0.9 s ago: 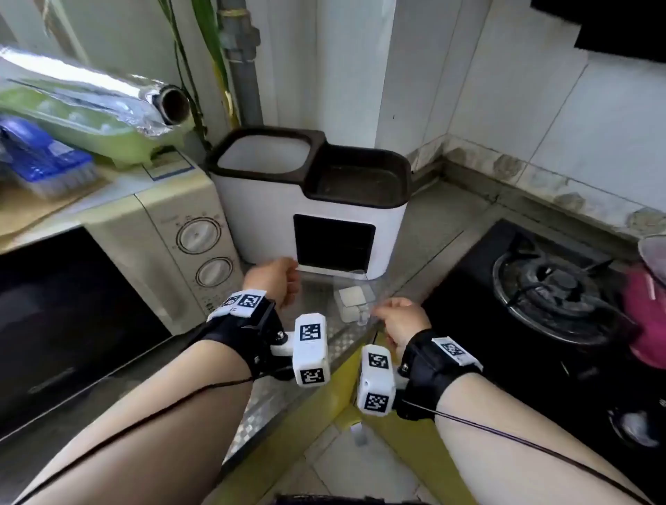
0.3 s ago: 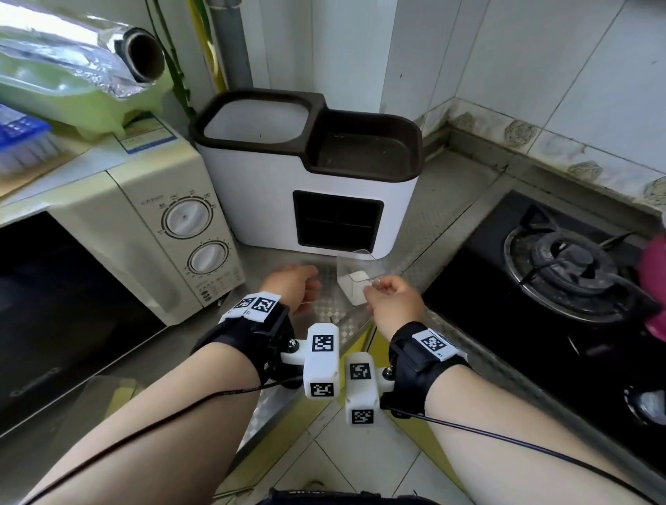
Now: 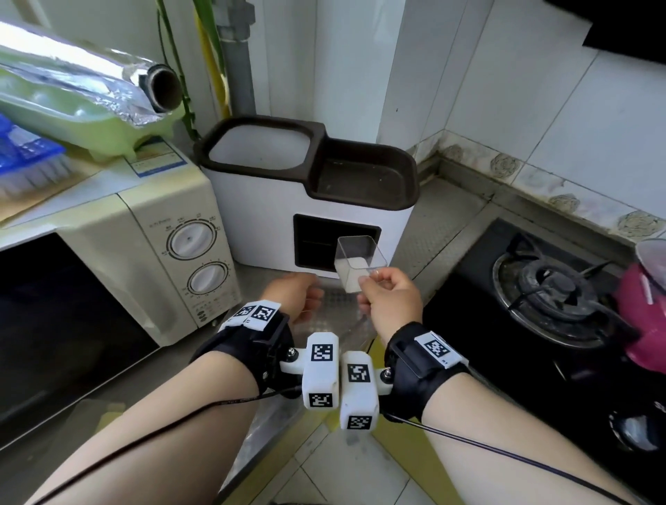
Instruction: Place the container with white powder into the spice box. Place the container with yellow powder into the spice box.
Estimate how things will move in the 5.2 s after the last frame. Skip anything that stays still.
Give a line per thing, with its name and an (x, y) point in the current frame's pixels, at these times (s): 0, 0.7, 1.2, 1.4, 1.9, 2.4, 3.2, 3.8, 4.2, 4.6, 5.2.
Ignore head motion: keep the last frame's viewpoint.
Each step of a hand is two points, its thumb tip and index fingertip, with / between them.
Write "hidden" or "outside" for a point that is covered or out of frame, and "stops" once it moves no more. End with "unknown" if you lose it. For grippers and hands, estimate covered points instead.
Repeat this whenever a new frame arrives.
clear container with white powder: (357, 263) (349, 241) (353, 235) stops
clear container with white powder: hidden hidden hidden hidden (247, 332) (286, 331) (314, 251) (313, 236) (315, 231) stops
clear container with yellow powder: (104, 414) (104, 414) (104, 414) (104, 414) (104, 414) (104, 414) (104, 414) hidden hidden hidden (96, 442)
left hand: (315, 278)/(322, 282) (294, 266)/(301, 268) (276, 269)/(284, 271) (260, 271)/(268, 275) (207, 315)/(209, 312) (262, 309)/(267, 325) (281, 283)/(286, 289) (265, 269)/(272, 276) (259, 274)/(265, 280) (222, 294)/(228, 296) (47, 439)/(51, 430)
right hand: (363, 278)/(367, 280) (343, 255)/(347, 250) (342, 267)/(361, 244) (330, 278)/(334, 261) (275, 335)/(278, 327) (292, 361)/(303, 342) (321, 262)/(328, 264) (297, 246)/(309, 234) (296, 254)/(324, 227) (273, 288)/(277, 277) (175, 410)/(175, 398)

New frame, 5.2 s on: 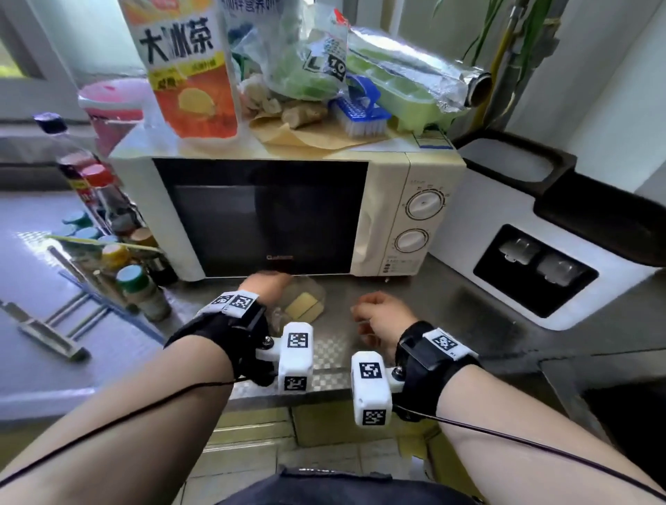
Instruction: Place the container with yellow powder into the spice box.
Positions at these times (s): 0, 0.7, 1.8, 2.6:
clear container with yellow powder: (300, 303) (374, 301) (503, 274) (501, 264)
left hand: (292, 279)/(287, 279) (368, 299)/(368, 301) (483, 270)/(483, 278) (478, 262)/(484, 259)
right hand: (352, 313)/(358, 304) (374, 323)/(380, 323) (498, 287)/(502, 293) (493, 270)/(494, 270)

